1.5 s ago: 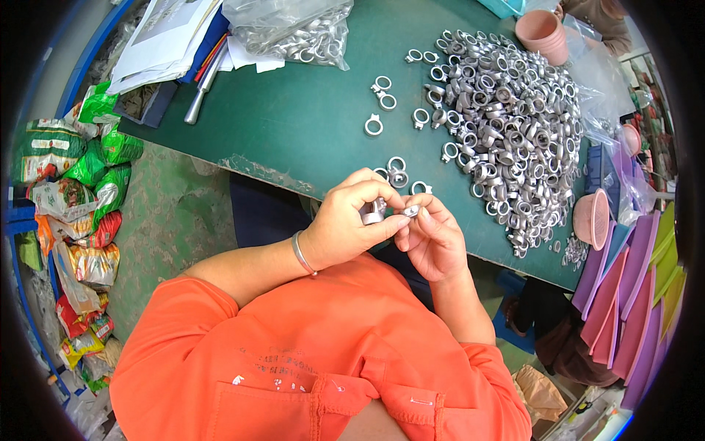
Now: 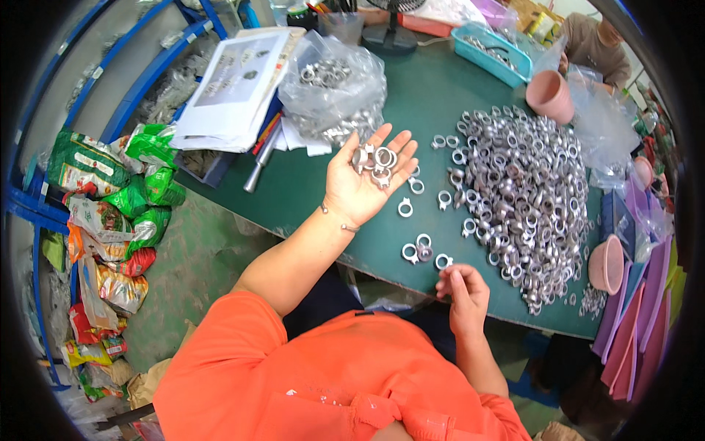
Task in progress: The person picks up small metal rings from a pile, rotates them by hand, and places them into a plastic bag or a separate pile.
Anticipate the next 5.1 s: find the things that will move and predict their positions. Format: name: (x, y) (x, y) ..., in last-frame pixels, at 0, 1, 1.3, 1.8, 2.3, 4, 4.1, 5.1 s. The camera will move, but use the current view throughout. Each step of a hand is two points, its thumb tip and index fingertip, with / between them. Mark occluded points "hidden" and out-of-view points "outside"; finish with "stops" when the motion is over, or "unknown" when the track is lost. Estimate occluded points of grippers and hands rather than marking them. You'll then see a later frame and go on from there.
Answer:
handful of silver metal rings: (374, 162) (357, 300) hidden hidden hidden hidden hidden hidden
silver metal ring: (443, 262) (440, 259) (438, 270) (441, 283) (452, 279) hidden hidden hidden
silver metal ring: (410, 252) (410, 252) (410, 252) (410, 252) (402, 272) (400, 259) (400, 260) hidden
silver metal ring: (424, 241) (424, 241) (424, 241) (424, 241) (424, 241) (428, 264) (426, 267) hidden
dull grey metal ring: (424, 254) (424, 254) (424, 254) (424, 254) (424, 254) (457, 269) (469, 278) hidden
left hand: (355, 135)/(386, 127) (371, 276)/(379, 289) (388, 302)/(390, 294) (401, 261)/(405, 253) (398, 271)/(415, 262) (417, 268)/(424, 260) (416, 270)/(425, 260) (388, 234)/(392, 243)
right hand: (454, 272)/(446, 271) (441, 272)/(446, 267) (439, 281)/(450, 279) (449, 289)/(451, 278) (449, 281)/(449, 268) (469, 264)/(458, 263) (479, 261)/(461, 261) (427, 219)/(416, 221)

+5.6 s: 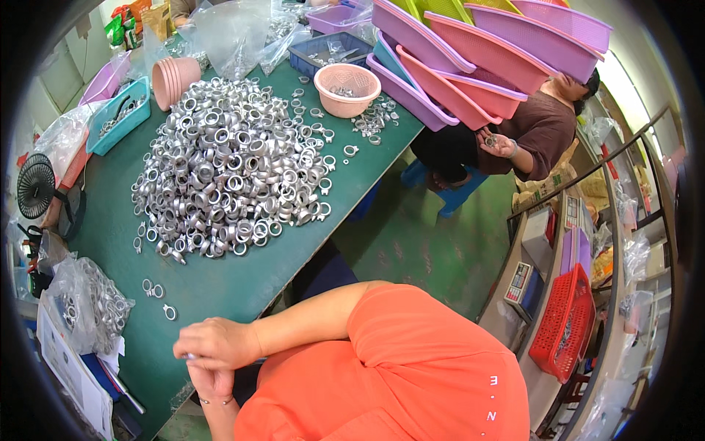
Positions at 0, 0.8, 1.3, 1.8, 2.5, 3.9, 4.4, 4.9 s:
left hand: (189, 342)/(194, 325) (184, 316)/(194, 312) (188, 308)/(192, 304) (177, 329)/(182, 334) (166, 337)/(172, 335) (247, 350)/(251, 342) (265, 323)/(259, 316) (266, 340)/(266, 336)
right hand: (194, 364)/(186, 356) (219, 292)/(214, 286) (215, 290)/(211, 284) (206, 312)/(198, 300) (200, 317)/(195, 307) (221, 285)/(214, 285) (221, 282)/(219, 281) (214, 295)/(207, 290)

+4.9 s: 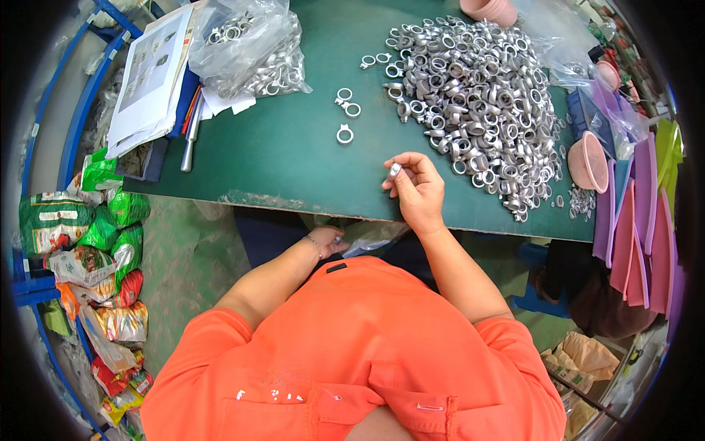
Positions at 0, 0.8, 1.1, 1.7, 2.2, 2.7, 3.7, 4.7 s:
silver metal ring with tab: (352, 109) (352, 109) (352, 109) (352, 109) (352, 109) (352, 109) (424, 184) (399, 160)
silver metal ring with tab: (345, 135) (345, 135) (345, 135) (345, 135) (345, 135) (345, 135) (400, 195) hidden
silver metal ring: (395, 170) (368, 200) (356, 201) (342, 237) hidden hidden hidden hidden
left hand: (342, 232)/(342, 228) (374, 207)/(374, 187) (361, 214)/(364, 184) (348, 250)/(352, 236) (329, 214)/(329, 205) (307, 230)/(306, 221) (394, 198)/(395, 189) (381, 175)/(378, 168)
right hand: (395, 168)/(394, 160) (388, 199)/(388, 192) (339, 104)/(336, 91) (441, 184)/(439, 174) (374, 228)/(369, 218) (403, 229)/(399, 223) (421, 197)/(429, 195) (402, 174)/(415, 156)

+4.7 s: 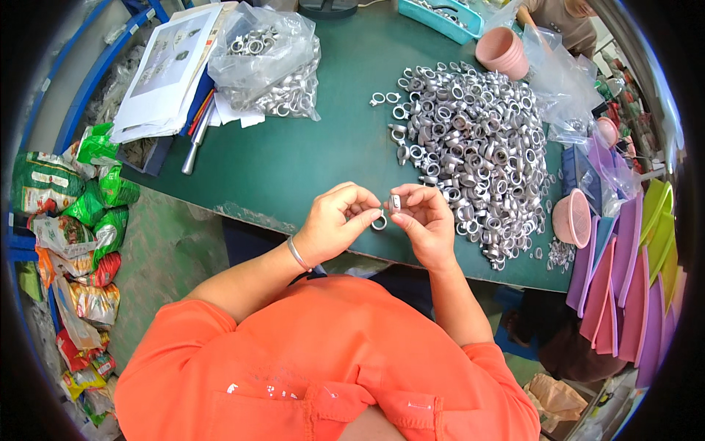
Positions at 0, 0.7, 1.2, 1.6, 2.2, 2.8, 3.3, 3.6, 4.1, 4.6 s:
silver metal ring with tab: (394, 204) (354, 220) hidden hidden hidden hidden hidden hidden hidden hidden
silver metal ring with tab: hidden hidden (378, 187) (391, 193) (396, 231) (410, 228) (394, 240) (395, 239) (278, 36) hidden
dull grey metal ring: hidden hidden hidden hidden hidden hidden (418, 248) (417, 249) (404, 239) (392, 231)
left hand: (375, 214)/(373, 207) (355, 193)/(372, 206) (351, 207)/(355, 211) (358, 205)/(363, 206) (370, 225)/(369, 222) (361, 221)/(361, 219) (383, 232)/(384, 229) (382, 232)/(382, 229) (265, 51)/(274, 51) (362, 196)/(365, 194)
right hand: (395, 216)/(410, 202) (376, 213)/(377, 206) (375, 202)/(388, 196) (392, 204)/(397, 198) (403, 239)/(407, 218) (401, 239)/(417, 223) (385, 248)/(409, 231) (388, 250)/(413, 234) (403, 238)/(399, 237) (373, 230)/(386, 214)

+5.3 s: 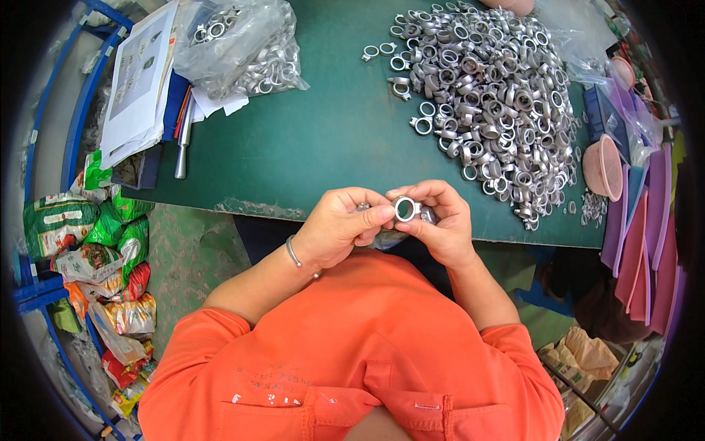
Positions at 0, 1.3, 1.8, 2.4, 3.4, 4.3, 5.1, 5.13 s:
small batch of metal rings: hidden (434, 162) (396, 153) (392, 156) (391, 153) (384, 151) (387, 158) (387, 158)
left hand: (386, 207)/(390, 210) (347, 218)/(352, 219) (380, 212)/(375, 167) (369, 197)/(369, 184) (374, 198)/(359, 171) (371, 193)/(360, 170) stops
right hand: (402, 224)/(411, 191) (446, 181)/(474, 153) (387, 185)/(404, 147) (465, 208)/(476, 192) (402, 189)/(421, 157) (394, 154)/(413, 135) (276, 24)/(265, 10) (284, 24)/(271, 9)

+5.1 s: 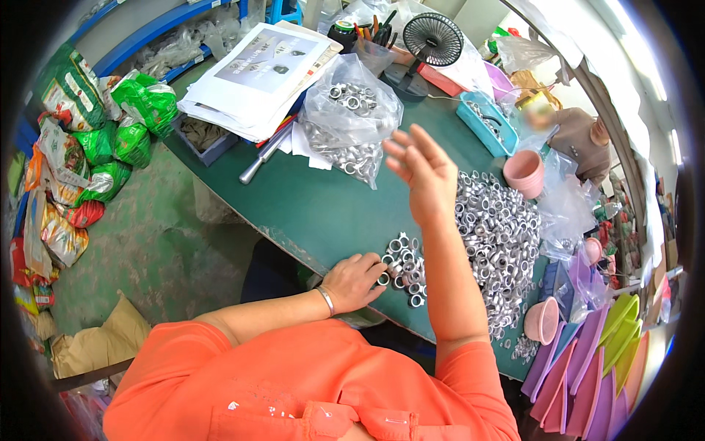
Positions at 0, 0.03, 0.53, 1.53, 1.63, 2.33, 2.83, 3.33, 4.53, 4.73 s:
small batch of metal rings: (405, 266) (405, 266) (393, 275) (408, 279) stops
left hand: (381, 286)/(385, 269) (382, 286)/(385, 269) (384, 297)/(387, 253) (378, 297)/(382, 258) (376, 296)/(379, 258) (375, 297)/(380, 258) (369, 300)/(374, 260) (373, 296)/(377, 258) stops
right hand: (411, 147)/(407, 128) (414, 150)/(410, 131) (398, 265)/(399, 250) (528, 215)/(534, 217) (526, 213)/(533, 214) (527, 216)/(533, 219) (524, 214)/(530, 217) (524, 213)/(531, 217) (517, 209)/(525, 206) (517, 209)/(526, 205)

